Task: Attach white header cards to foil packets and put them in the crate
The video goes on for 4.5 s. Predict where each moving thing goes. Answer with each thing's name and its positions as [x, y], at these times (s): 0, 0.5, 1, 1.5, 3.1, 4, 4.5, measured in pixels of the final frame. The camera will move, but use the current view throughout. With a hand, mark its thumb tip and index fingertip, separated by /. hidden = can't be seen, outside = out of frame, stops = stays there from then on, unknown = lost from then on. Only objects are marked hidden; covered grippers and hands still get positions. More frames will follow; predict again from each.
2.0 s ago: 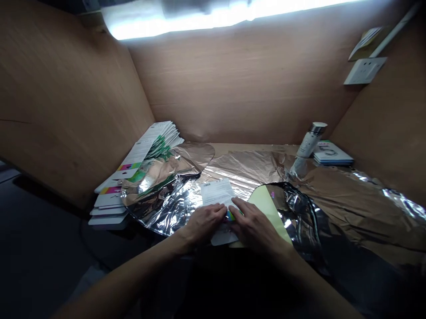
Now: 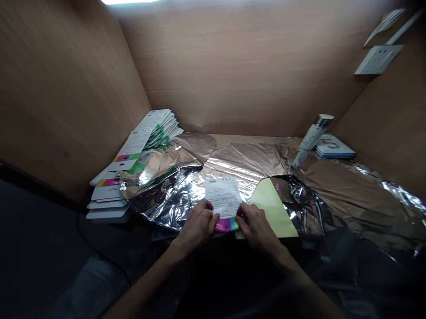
white balloon card sleeve with rainbow stripe: [224, 204] [219, 201] [220, 199] [221, 199] [226, 210] [372, 141] [346, 138]
left hand: [218, 215]/[214, 227] [221, 216]/[224, 208] [220, 214]/[225, 206] [221, 214]/[224, 207] [201, 204]/[206, 207] unknown
right hand: [238, 217]/[238, 219] [247, 203]/[243, 198] [262, 203]/[256, 206] [261, 200]/[260, 203] [252, 200]/[247, 191] [381, 135]/[373, 138] [364, 153]/[360, 156]

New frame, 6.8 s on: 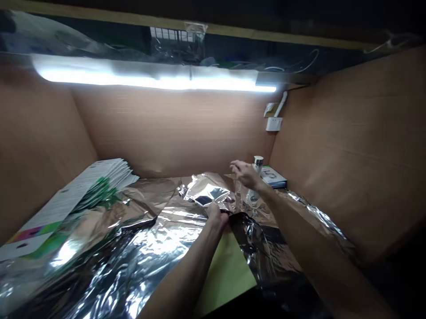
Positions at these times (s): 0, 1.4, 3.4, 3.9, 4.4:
silver foil balloon: [203, 197] hidden [157, 264] [193, 251] [206, 272]

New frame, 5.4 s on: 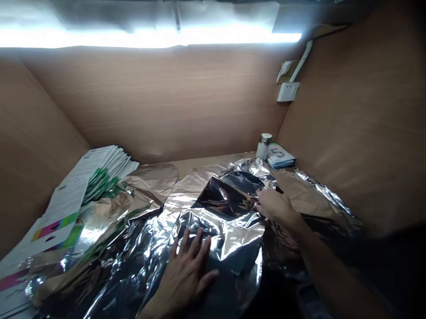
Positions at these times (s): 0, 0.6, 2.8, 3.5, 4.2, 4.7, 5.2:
silver foil balloon: [223, 226] [228, 217] [234, 191] [228, 189] [221, 196] [198, 202] [204, 207]
left hand: [211, 272]/[212, 239] [215, 282]/[212, 242] [214, 206]/[209, 195] [208, 203]/[201, 195] [182, 195]/[192, 190] [210, 249]/[209, 214] [203, 239]/[210, 229]
right hand: [254, 206]/[258, 200] [255, 176]/[259, 174] [262, 197]/[259, 198] [248, 211]/[244, 207] [234, 235]/[225, 225] [233, 191]/[231, 180] [235, 203]/[236, 197]

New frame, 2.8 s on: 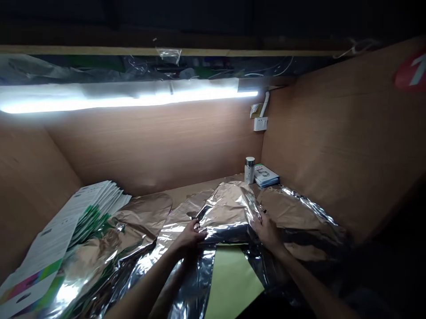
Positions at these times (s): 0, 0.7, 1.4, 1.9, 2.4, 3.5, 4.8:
silver foil balloon: [228, 214] [222, 212] [215, 221] [193, 230] [200, 235] [185, 255] [203, 233]
left hand: [210, 232]/[203, 222] [203, 230]/[196, 222] [177, 225]/[187, 218] [208, 283]/[205, 242] [200, 272]/[207, 259] [168, 257]/[160, 274] [193, 234]/[193, 225]
right hand: [254, 217]/[252, 219] [243, 233]/[238, 230] [230, 261]/[221, 250] [226, 214]/[224, 204] [230, 226]/[231, 221] [205, 267]/[192, 257] [213, 223]/[216, 222]

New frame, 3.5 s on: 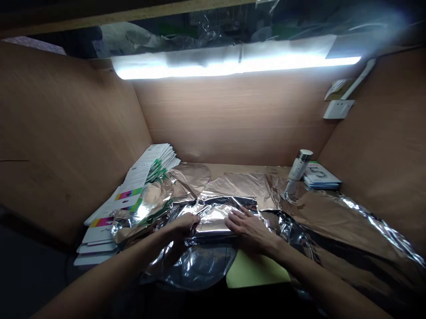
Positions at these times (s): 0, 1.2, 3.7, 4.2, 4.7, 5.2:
silver foil balloon: [220, 219] [235, 208] [235, 240] [278, 242] [260, 271] [242, 265]
white balloon card sleeve with rainbow stripe: [133, 184] [133, 184] [214, 240] [221, 228] [215, 213] [210, 208]
left hand: [206, 214]/[198, 224] [226, 206]/[227, 199] [201, 264]/[218, 247] [202, 220]/[232, 215] [200, 211]/[224, 198] [198, 213]/[216, 197]
right hand: [235, 235]/[225, 223] [246, 204]/[249, 204] [235, 223]/[231, 217] [269, 222]/[258, 219] [260, 249]/[248, 247] [247, 247]/[253, 251]

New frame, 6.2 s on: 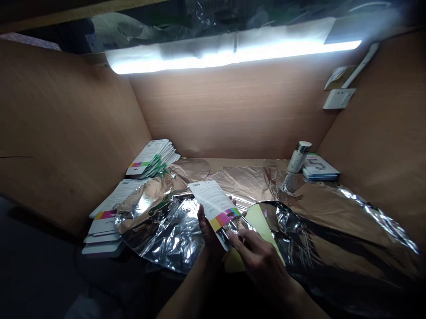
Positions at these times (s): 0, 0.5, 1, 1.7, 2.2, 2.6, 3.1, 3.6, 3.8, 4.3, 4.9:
silver foil balloon: [231, 231] [230, 248] [229, 264] hidden hidden hidden hidden hidden hidden hidden hidden
white balloon card sleeve with rainbow stripe: [215, 208] [226, 214] [226, 232] [226, 229] [226, 224] [225, 214] stops
left hand: [204, 207]/[228, 199] [216, 203]/[223, 196] [225, 266]/[229, 245] [218, 242]/[217, 252] [225, 244]/[226, 234] [226, 230]/[226, 221] [226, 230]/[226, 221] [225, 231]/[226, 222] [224, 231]/[226, 223] [220, 231]/[225, 223] [227, 240]/[225, 221]
right hand: [243, 247]/[225, 233] [210, 264]/[214, 234] [240, 277]/[230, 254] [237, 247]/[239, 243] [258, 251]/[247, 238] [287, 252]/[274, 249] [291, 262]/[285, 262] [284, 235]/[284, 242] [241, 225]/[243, 231] [238, 211]/[240, 216] [234, 217]/[240, 216]

